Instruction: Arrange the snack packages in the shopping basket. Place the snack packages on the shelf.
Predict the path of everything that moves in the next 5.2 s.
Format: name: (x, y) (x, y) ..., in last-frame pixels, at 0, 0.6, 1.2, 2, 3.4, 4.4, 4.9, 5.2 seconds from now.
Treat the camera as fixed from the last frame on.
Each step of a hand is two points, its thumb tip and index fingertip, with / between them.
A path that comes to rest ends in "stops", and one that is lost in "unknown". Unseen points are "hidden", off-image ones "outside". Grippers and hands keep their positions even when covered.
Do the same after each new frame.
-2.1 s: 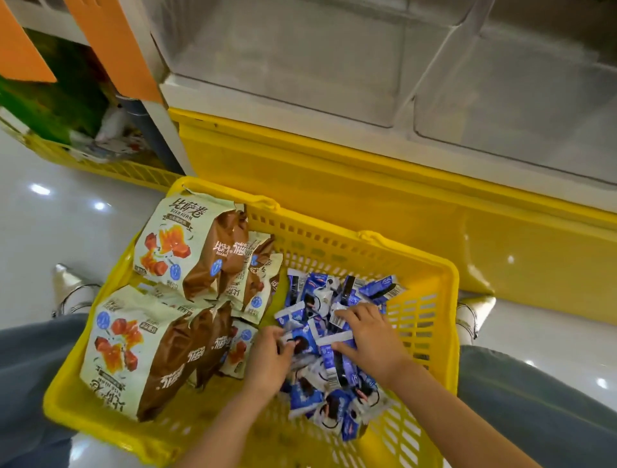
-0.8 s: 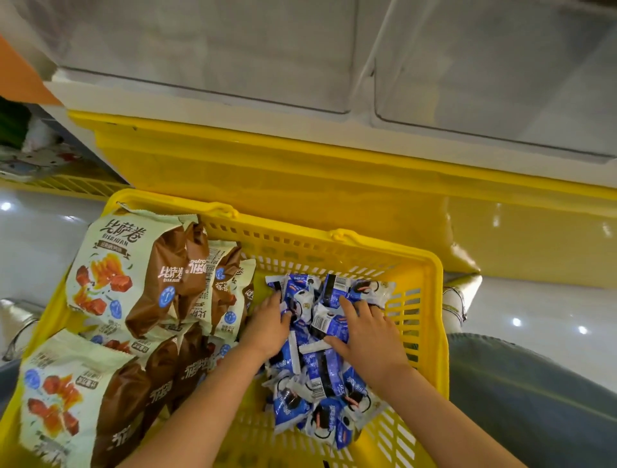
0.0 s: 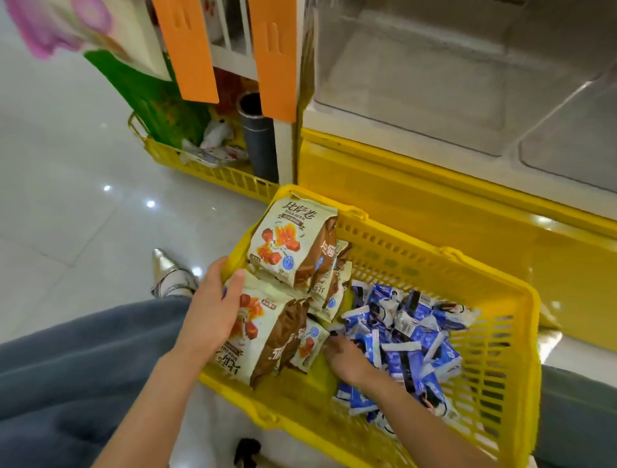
cream and brown snack bag: (292, 241) (292, 241) (292, 241) (292, 241) (272, 226) (188, 239) (348, 256) (398, 216)
cream and brown snack bag: (255, 328) (255, 328) (255, 328) (255, 328) (255, 328) (329, 273) (462, 235) (578, 196)
pile of small blue snack packets: (400, 352) (398, 349) (405, 367) (400, 357) stops
left hand: (240, 267)/(239, 256) (236, 263)/(235, 255) (373, 334)/(374, 311) (378, 345)/(359, 325) (268, 231)/(261, 205) (185, 237)/(154, 236) (381, 265)/(346, 228) (481, 220)/(403, 164)
right hand: (324, 345)/(320, 350) (315, 349)/(323, 324) (397, 388)/(390, 343) (410, 344)/(418, 312) (285, 222)/(296, 204) (334, 275)/(353, 257) (459, 289)/(457, 244) outside/(553, 213)

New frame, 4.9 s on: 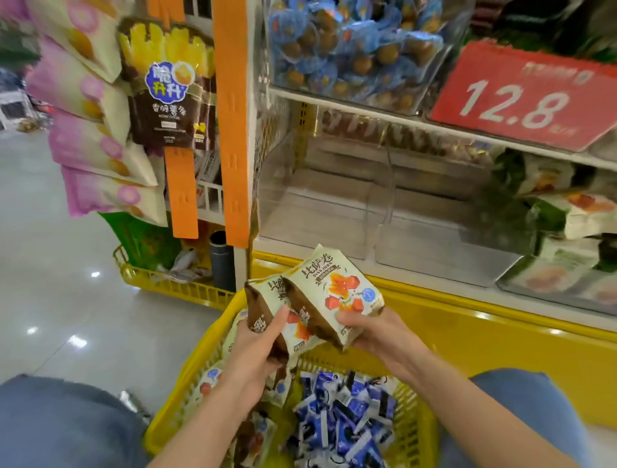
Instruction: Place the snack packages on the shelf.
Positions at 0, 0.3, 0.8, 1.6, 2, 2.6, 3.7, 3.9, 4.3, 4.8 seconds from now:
cream and brown snack bag: (278, 314) (293, 283) (342, 213) (340, 180) (343, 179) (381, 220) (452, 207) (449, 203) (444, 200) (450, 200)
cream and brown snack bag: (333, 294) (355, 268) (402, 230) (413, 187) (414, 184) (408, 188) stops
left hand: (292, 310)/(278, 302) (319, 277)/(299, 262) (366, 217)/(337, 201) (339, 171)/(326, 170) (340, 170)/(329, 169) (383, 208)/(373, 192) (388, 218)/(383, 204) (381, 219)/(373, 224) (378, 220)/(371, 230) (378, 222)/(379, 222)
right hand: (331, 319)/(336, 302) (371, 279)/(360, 277) (413, 237)/(405, 236) (404, 185)/(417, 187) (400, 192)/(410, 192) (412, 201)/(405, 179) (448, 202)/(458, 181) (447, 198)/(454, 170) (436, 200)/(451, 166) (414, 217)/(414, 209)

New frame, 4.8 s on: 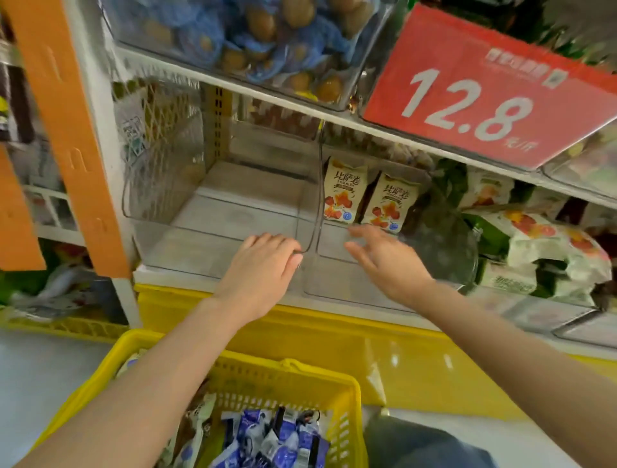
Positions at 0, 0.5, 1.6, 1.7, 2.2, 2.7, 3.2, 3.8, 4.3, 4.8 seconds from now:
cream and brown snack bag: (148, 377) (148, 377) (127, 398) (124, 402) (134, 391) outside outside outside outside (0, 443)
cream and brown snack bag: hidden outside outside outside outside outside outside outside (144, 455) outside
left hand: (300, 250)/(303, 246) (148, 355)/(162, 337) outside/(41, 466) outside outside outside/(116, 446) outside outside outside (12, 453)/outside
right hand: (346, 241)/(347, 228) (228, 405)/(228, 370) (157, 384)/(186, 370) (163, 389)/(177, 376) (138, 398)/(162, 389) outside/(79, 465) (122, 430)/(140, 403) outside/(112, 453) outside/(166, 431) (116, 462)/(141, 449)

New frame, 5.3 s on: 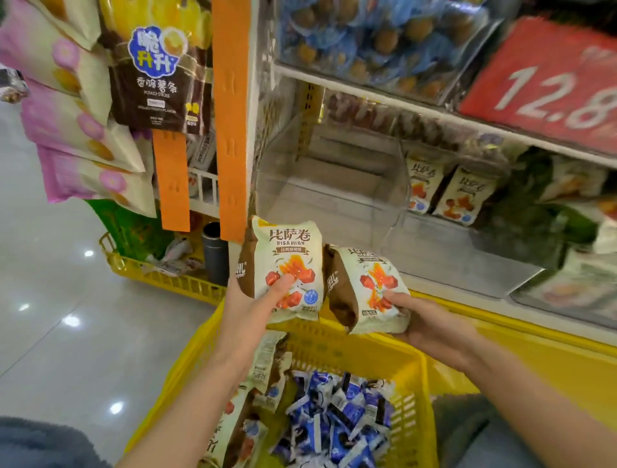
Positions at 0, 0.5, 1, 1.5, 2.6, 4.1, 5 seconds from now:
cream and brown snack bag: (282, 270) (375, 198) (368, 198) (369, 194) (511, 201) (469, 209) (469, 209)
cream and brown snack bag: (366, 290) (479, 227) (436, 181) (427, 197) (421, 197) stops
left hand: (294, 278)/(267, 254) (389, 207)/(357, 184) (379, 197)/(354, 184) (377, 192)/(355, 179) (468, 226)/(461, 182) (447, 238)/(445, 237) (181, 365)/(184, 359)
right hand: (379, 297)/(366, 300) (501, 224)/(477, 230) (437, 187)/(444, 182) (415, 204)/(424, 204) (537, 205)/(552, 172) (469, 232)/(466, 221) (271, 370)/(285, 350)

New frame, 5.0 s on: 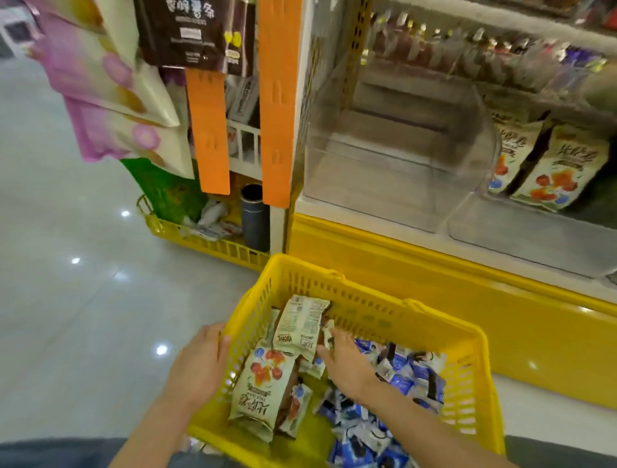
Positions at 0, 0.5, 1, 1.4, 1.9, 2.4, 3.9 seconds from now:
cream and brown snack bag: (302, 326) (295, 324) (298, 321) (270, 341) (266, 343) (275, 361) (290, 338)
cream and brown snack bag: (264, 388) (264, 388) (264, 388) (264, 388) (264, 388) (264, 388) (369, 288)
left hand: (227, 335)/(229, 328) (230, 336)/(225, 346) (264, 329)/(259, 312) (264, 319)/(257, 314) (242, 330)/(248, 320) (281, 366)/(264, 324) (299, 333)/(280, 323)
right hand: (317, 342)/(328, 322) (294, 320)/(309, 334) (294, 332)/(314, 301) (274, 414)/(263, 370) (289, 338)/(295, 327) (258, 336)/(253, 311) (379, 297)/(391, 288)

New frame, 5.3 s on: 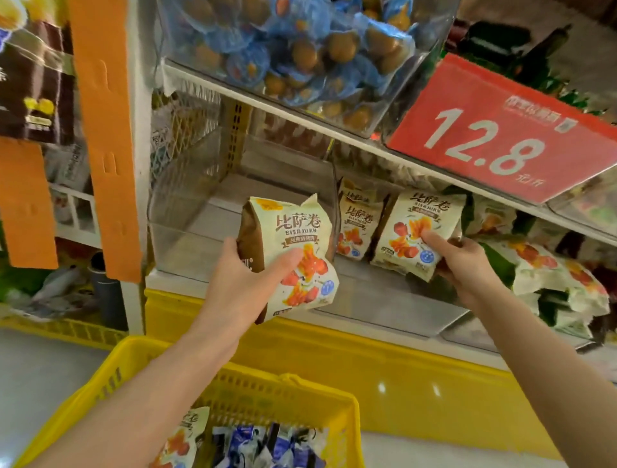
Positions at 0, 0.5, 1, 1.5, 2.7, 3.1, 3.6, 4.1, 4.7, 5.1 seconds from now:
cream and brown snack bag: (289, 258) (295, 256) (310, 269) (343, 323) (358, 240) (355, 242) (361, 271) (361, 271) hidden hidden
cream and brown snack bag: (416, 234) (398, 254) (399, 249) (408, 255) (408, 255) (408, 255) (408, 255) (408, 255) hidden hidden
cream and brown snack bag: (183, 439) (183, 439) (183, 439) (183, 439) (183, 439) (183, 439) (183, 439) (183, 439) (172, 444) (163, 451)
left hand: (300, 245)/(268, 231) (307, 248)/(274, 229) (318, 266)/(291, 242) (355, 352)/(344, 285) (302, 264)/(304, 268) (300, 258)/(304, 263) (272, 316)/(282, 300) outside outside outside
right hand: (421, 230)/(427, 233) (401, 256)/(430, 211) (389, 250)/(396, 213) (342, 339)/(334, 286) (349, 232)/(356, 201) (350, 236)/(356, 206) (347, 340)/(347, 304) outside/(185, 435) (164, 442)/(182, 447) (162, 441)/(177, 436)

